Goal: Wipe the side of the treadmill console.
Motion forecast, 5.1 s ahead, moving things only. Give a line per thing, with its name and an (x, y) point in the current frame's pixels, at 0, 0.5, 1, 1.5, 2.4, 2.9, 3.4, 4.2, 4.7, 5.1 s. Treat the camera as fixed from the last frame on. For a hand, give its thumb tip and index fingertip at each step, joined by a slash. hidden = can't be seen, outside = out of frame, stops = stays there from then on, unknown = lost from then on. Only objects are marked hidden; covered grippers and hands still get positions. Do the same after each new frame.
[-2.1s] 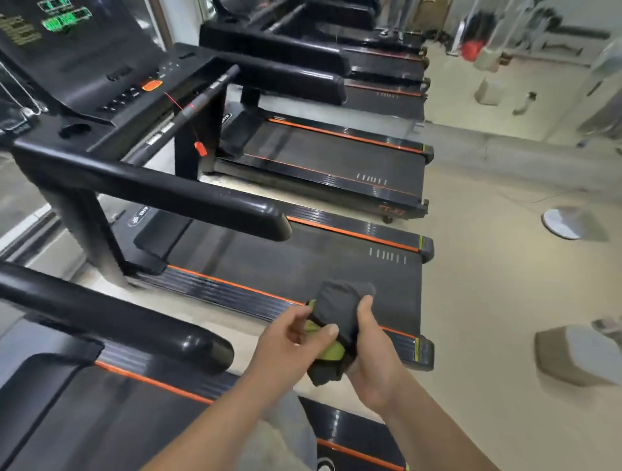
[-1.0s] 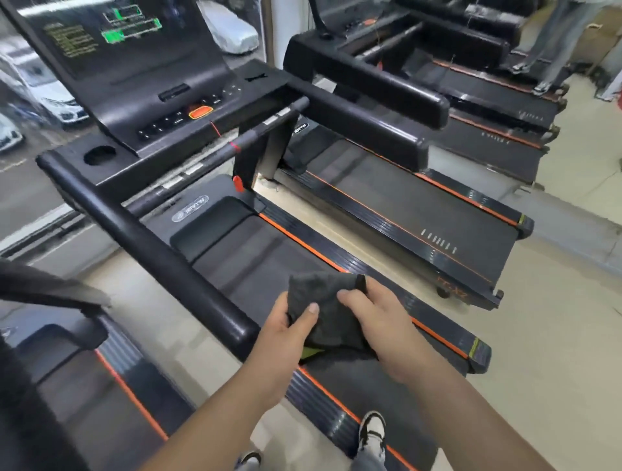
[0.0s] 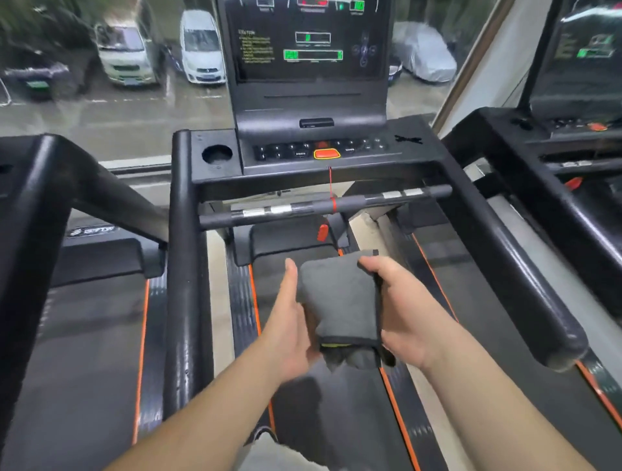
gray and green cleaning cloth: (342, 307) (313, 201) (231, 152) (209, 135) (228, 151) (216, 147) (223, 141) (209, 142) (229, 147) (230, 149)
left hand: (295, 260)/(343, 285) (308, 188)/(312, 191) (215, 152)/(218, 144) (233, 154)/(219, 150) (219, 129)/(222, 152) (214, 159)/(218, 158) (225, 142)/(225, 143) (208, 141)/(209, 142) (225, 155)/(225, 154) (220, 154)/(220, 150)
right hand: (362, 259)/(333, 270) (323, 172)/(321, 187) (243, 140)/(240, 127) (246, 152)/(229, 131) (247, 153)/(214, 109) (251, 157)/(228, 131) (252, 157)/(232, 134) (247, 156)/(220, 121) (244, 158)/(235, 143) (246, 158)/(235, 142)

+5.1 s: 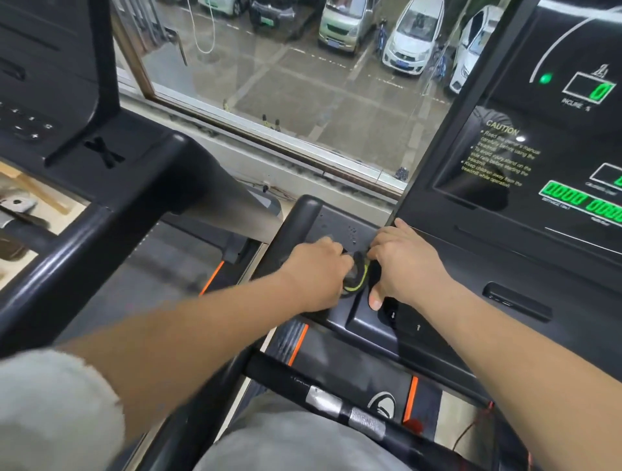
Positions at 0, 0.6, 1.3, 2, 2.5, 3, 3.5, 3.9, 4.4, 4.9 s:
gray and green cleaning cloth: (354, 272) (344, 293) (344, 208) (331, 183) (353, 205) (364, 218) (370, 211) (365, 240) (361, 252) (346, 219)
left hand: (336, 274)/(340, 262) (340, 340)/(345, 315) (348, 234)/(345, 220) (334, 202)/(327, 191) (357, 234)/(356, 216) (363, 246)/(365, 231) (371, 229)/(368, 219) (362, 256)/(360, 246) (344, 280)/(349, 264) (344, 223)/(339, 226)
right hand: (367, 300)/(369, 257) (374, 286)/(368, 256) (381, 284)/(377, 204) (384, 290)/(384, 225) (357, 297)/(372, 198) (355, 296)/(389, 219) (356, 297)/(394, 206) (356, 294)/(393, 202) (358, 293)/(386, 231) (360, 290)/(387, 237)

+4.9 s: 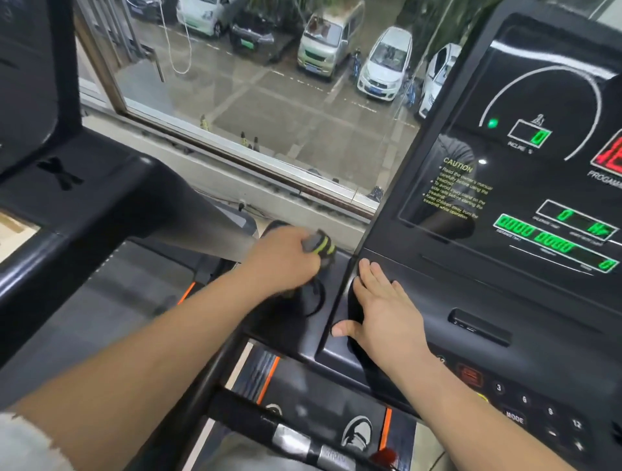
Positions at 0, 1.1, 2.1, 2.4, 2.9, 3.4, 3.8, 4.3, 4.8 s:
gray and green cleaning cloth: (315, 248) (337, 281) (220, 288) (252, 273) (273, 253) (272, 233) (275, 218) (266, 228) (261, 237)
left hand: (312, 252)/(308, 255) (326, 298)/(331, 287) (233, 308)/(226, 325) (270, 307)/(255, 267) (288, 290)/(279, 251) (284, 264)/(272, 233) (276, 216)/(259, 215) (266, 226)/(250, 230) (275, 267)/(259, 233)
right hand: (328, 320)/(355, 264) (332, 324)/(354, 273) (310, 347)/(312, 276) (296, 321)/(309, 239) (305, 276)/(312, 251) (301, 275)/(315, 257) (300, 272)/(311, 252) stops

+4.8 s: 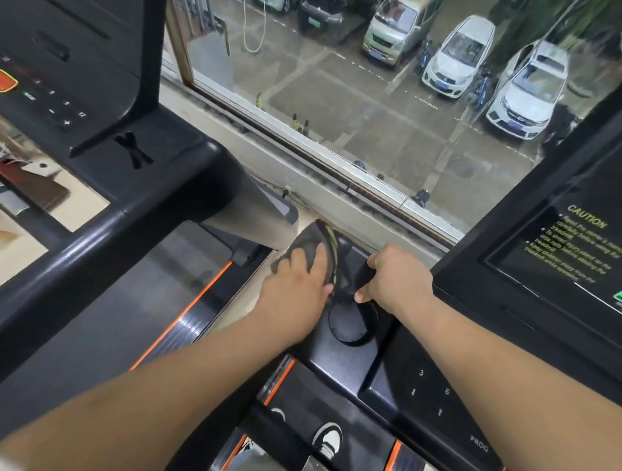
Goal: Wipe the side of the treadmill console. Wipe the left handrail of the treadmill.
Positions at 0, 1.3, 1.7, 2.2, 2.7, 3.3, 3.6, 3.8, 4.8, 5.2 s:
gray and green cleaning cloth: (319, 249) (310, 254) (335, 282) (363, 277) (318, 268) (300, 277) (241, 358) (253, 340) (188, 432) (211, 400)
left hand: (329, 285)/(317, 243) (318, 278)/(308, 247) (322, 331)/(335, 303) (337, 310)/(371, 284) (323, 309)/(318, 263) (301, 290)/(285, 257) (241, 387)/(226, 335) (259, 357)/(234, 318) outside/(193, 441) (219, 428)/(200, 370)
right hand: (354, 297)/(369, 270) (360, 294)/(372, 267) (386, 340)/(394, 295) (385, 343)/(397, 295) (358, 390)/(388, 324) (357, 400)/(385, 327) (357, 401)/(386, 328) (359, 402)/(387, 328) outside/(276, 423) (243, 464)/(269, 460)

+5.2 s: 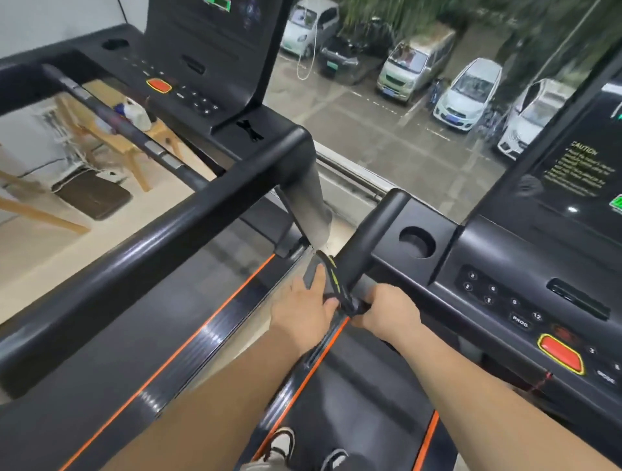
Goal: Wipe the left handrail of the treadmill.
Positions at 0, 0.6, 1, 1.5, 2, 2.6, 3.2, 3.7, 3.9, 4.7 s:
gray and green cleaning cloth: (327, 278) (329, 271) (320, 277) (297, 307) (260, 352) (232, 396) (203, 424) (163, 458) outside (161, 458)
left hand: (334, 294)/(317, 260) (338, 312)/(343, 269) (330, 317)/(334, 274) (311, 351)/(309, 304) (266, 422)/(268, 362) (242, 465)/(238, 400) outside/(217, 413) outside outside outside
right hand: (349, 322)/(369, 316) (354, 315)/(368, 314) (354, 319)/(367, 313) (356, 317)/(367, 312) (357, 314)/(369, 308) (291, 387)/(284, 349) outside/(218, 418) outside/(170, 454) outside outside/(185, 448)

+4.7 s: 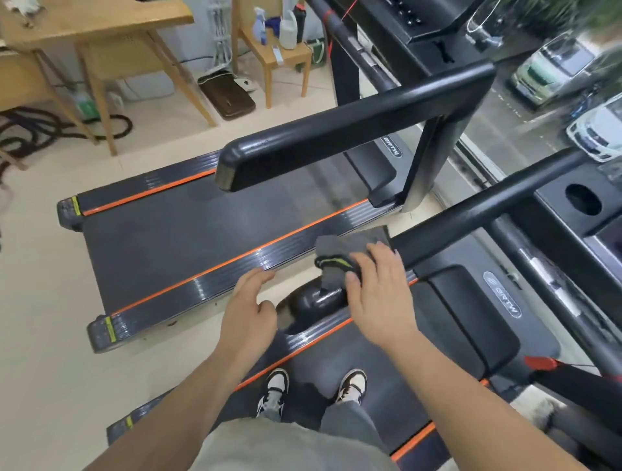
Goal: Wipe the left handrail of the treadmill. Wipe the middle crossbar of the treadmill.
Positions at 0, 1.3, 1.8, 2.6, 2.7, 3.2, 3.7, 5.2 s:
gray and green cleaning cloth: (348, 254) (444, 248) (421, 270) (328, 329) (338, 321) (330, 295) (341, 274) (529, 271)
left hand: (257, 309)/(275, 275) (367, 252)/(380, 232) (309, 278)/(322, 257) (306, 294)/(313, 291) (346, 328)/(337, 303) (306, 290)/(304, 291) (366, 278)/(346, 249) (544, 235)/(523, 243)
right hand: (355, 274)/(361, 258) (427, 247)/(436, 265) (427, 239)/(388, 257) (347, 296)/(326, 319) (361, 284)/(329, 304) (361, 284)/(357, 302) (418, 287)/(403, 274) (593, 290)/(589, 291)

